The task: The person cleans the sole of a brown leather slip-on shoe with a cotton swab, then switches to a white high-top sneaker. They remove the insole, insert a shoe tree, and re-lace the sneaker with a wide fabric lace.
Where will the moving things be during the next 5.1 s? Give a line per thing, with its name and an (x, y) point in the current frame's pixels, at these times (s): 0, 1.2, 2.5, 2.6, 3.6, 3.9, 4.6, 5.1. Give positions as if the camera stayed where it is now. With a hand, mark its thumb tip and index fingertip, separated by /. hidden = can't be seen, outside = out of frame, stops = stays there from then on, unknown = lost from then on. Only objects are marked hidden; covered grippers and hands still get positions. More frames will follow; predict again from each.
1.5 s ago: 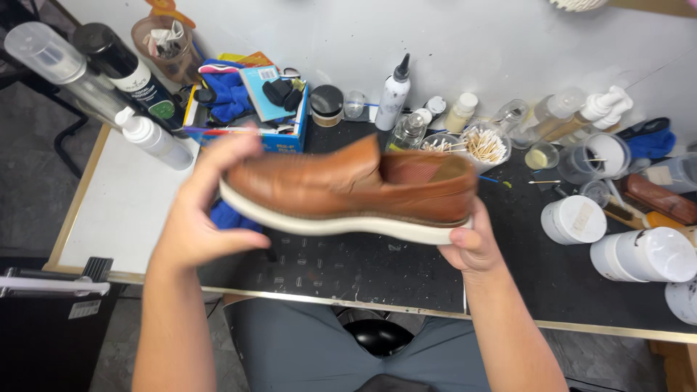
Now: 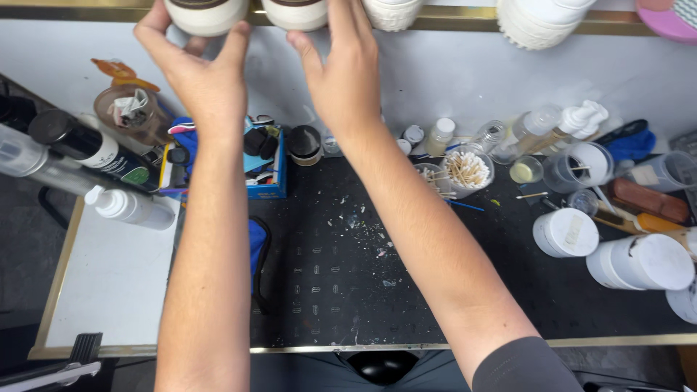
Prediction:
white high-top sneaker: hidden (298, 158) (396, 281) (395, 279) (401, 278) (398, 277) (396, 279) (429, 275)
white insole with tan underside: hidden (141, 163) (224, 313) (175, 307) (290, 247) stops
wide beige fabric shoelace: hidden hidden (369, 287) (369, 287) (388, 280) (267, 256) (291, 263) (245, 280)
left hand: (244, 16)/outside (322, 229)/(226, 214) (216, 326)/(236, 277) (130, 314)/(167, 265) (361, 283)/(353, 280) (158, 227)/(167, 235) (276, 251)/(273, 248) (171, 254)/(137, 241)
right hand: (289, 35)/outside (446, 268)/(449, 256) (384, 326)/(393, 241) (390, 319)/(407, 237) (404, 318)/(433, 235) (406, 320)/(434, 235) (399, 311)/(419, 243) (443, 313)/(459, 239)

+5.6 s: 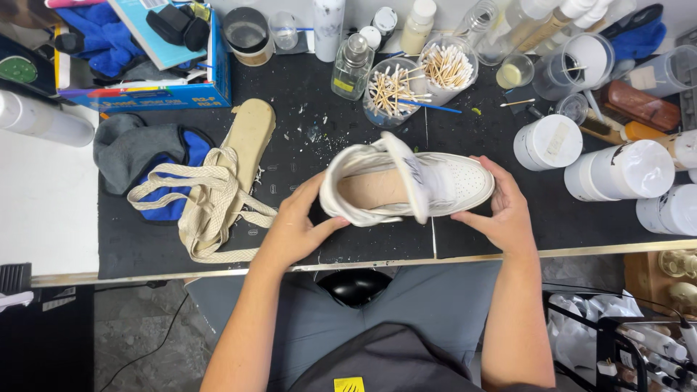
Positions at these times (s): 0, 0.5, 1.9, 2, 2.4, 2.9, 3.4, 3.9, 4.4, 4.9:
white high-top sneaker: (403, 185) (349, 176) (267, 135) (284, 129) (290, 126) (291, 129) (370, 158) (379, 184) (386, 185) (385, 186)
left hand: (349, 222)/(336, 171) (286, 210)/(276, 172) (318, 203)/(179, 208) (330, 198)/(193, 203) (340, 195)/(205, 191) (344, 198)/(214, 191) (400, 244)/(373, 201) (359, 231)/(350, 146) (389, 224)/(389, 154) (395, 216)/(388, 164)
right hand: (451, 221)/(481, 159) (443, 208)/(453, 148) (317, 184)/(313, 123) (328, 179)/(329, 121) (332, 196)/(337, 132) (326, 197)/(337, 135) (406, 208)/(421, 151) (421, 237)/(425, 161) (408, 232)/(439, 146) (406, 237)/(428, 146)

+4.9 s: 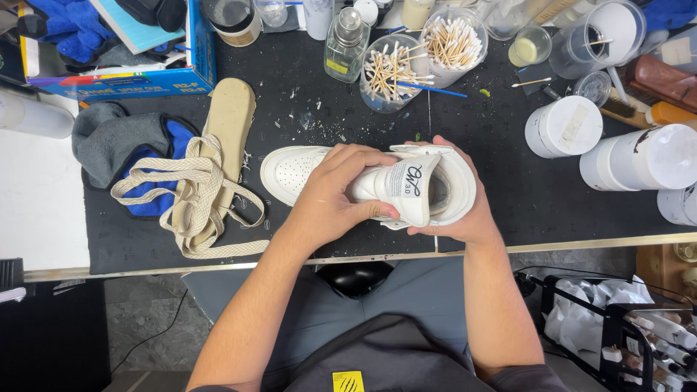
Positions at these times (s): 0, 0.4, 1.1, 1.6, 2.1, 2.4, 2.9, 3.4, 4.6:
white high-top sneaker: (387, 185) (382, 182) (375, 187) (365, 185) (371, 185) (374, 182) (385, 180) (369, 168) (333, 180)
white insole with tan underside: (223, 147) (223, 147) (223, 147) (223, 147) (223, 147) (223, 147) (223, 147) (223, 147) (199, 136)
wide beige fabric shoelace: (194, 191) (194, 191) (194, 191) (194, 191) (194, 191) (194, 191) (190, 182) (177, 191) (137, 210)
left hand: (397, 220)/(391, 163) (392, 184)/(380, 151) (392, 218)/(383, 173) (310, 207)/(278, 139) (274, 198)/(270, 172) (263, 173)/(263, 167) (235, 208)/(213, 177) (121, 190)/(117, 178) (184, 173)/(174, 159)
right hand: (409, 239)/(435, 139) (406, 235)/(442, 133) (404, 236)/(444, 170) (412, 214)/(448, 163) (421, 219)/(461, 151) (413, 214)/(436, 144) (413, 216)/(422, 167) (387, 224)/(397, 191) (354, 145)/(388, 115)

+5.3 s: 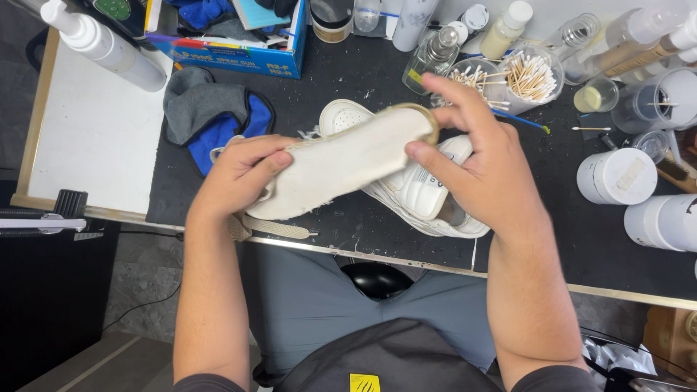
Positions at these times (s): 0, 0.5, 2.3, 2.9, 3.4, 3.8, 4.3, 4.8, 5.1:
white high-top sneaker: (408, 187) (408, 187) (339, 158) (350, 156) stops
white insole with tan underside: (340, 161) (534, 147) (563, 210) (563, 210) (563, 210) (665, 205) outside outside outside
white insole with tan underside: hidden hidden hidden outside (479, 233) (453, 230) (476, 214) (505, 188) (492, 183)
wide beige fabric shoelace: (248, 221) (272, 166) (255, 157) stops
left hand: (290, 157)/(302, 148) (271, 108)/(262, 99) (325, 156)/(320, 126) (402, 279)/(409, 277) (454, 230)/(457, 225) (448, 212)/(450, 207) (459, 209)/(466, 210) (493, 276)/(487, 224) (364, 207)/(355, 142)
right hand: (414, 152)/(429, 86) (634, 194)/(659, 178) outside outside (526, 274)/(568, 225) (562, 248)/(595, 228) (653, 165)/outside (492, 248)/(527, 186) (480, 240)/(501, 188)

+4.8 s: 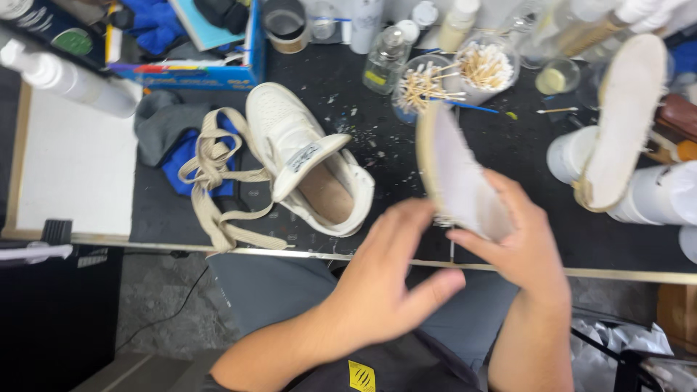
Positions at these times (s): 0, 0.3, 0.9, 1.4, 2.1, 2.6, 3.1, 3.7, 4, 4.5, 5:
white high-top sneaker: (307, 161) (307, 161) (362, 176) (366, 175) (365, 173) (362, 167) stops
white insole with tan underside: (460, 174) (447, 171) (473, 162) (468, 151) (471, 146) (463, 158) (447, 164) (454, 174) (444, 169) (438, 173) (412, 181)
left hand: (438, 264)/(428, 215) (310, 211)/(290, 150) (369, 176)/(359, 140) (347, 174)/(352, 161) (355, 171)/(354, 154) (340, 168)/(346, 160) (333, 166)/(343, 161) (331, 163)/(339, 156) (328, 162)/(335, 156) (326, 166)/(334, 154) (325, 162)/(321, 136)
right hand: (454, 235)/(481, 171) (440, 228)/(457, 175) (492, 202)/(503, 155) (466, 184)/(459, 140) (417, 173)/(397, 157) (406, 182)/(401, 162) (393, 185)/(386, 172) (392, 193)/(389, 172) (391, 178)/(398, 172) (389, 176)/(392, 173) (438, 220)/(434, 168)

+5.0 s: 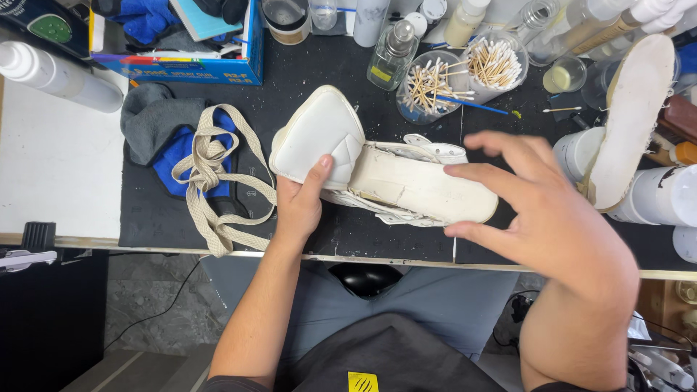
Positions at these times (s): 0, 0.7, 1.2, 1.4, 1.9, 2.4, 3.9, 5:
white high-top sneaker: (362, 169) (352, 168) (354, 167) (353, 168) (358, 167) (350, 159) (345, 166) (360, 168)
white insole with tan underside: (423, 187) (384, 182) (384, 179) (387, 180) (407, 192) (418, 185) (407, 192) (395, 185)
left hand: (327, 163)/(321, 135) (306, 152)/(309, 135) (309, 152)/(310, 134) (307, 154)/(308, 136) (380, 215)/(381, 205) (385, 178)/(384, 175) (398, 208)/(382, 182) (357, 219)/(383, 123)
right hand: (447, 227)/(445, 173) (404, 205)/(416, 175) (426, 207)/(412, 189) (425, 208)/(412, 173) (434, 185)/(423, 155) (439, 170)/(454, 172) (439, 208)/(458, 159) (389, 220)/(418, 159)

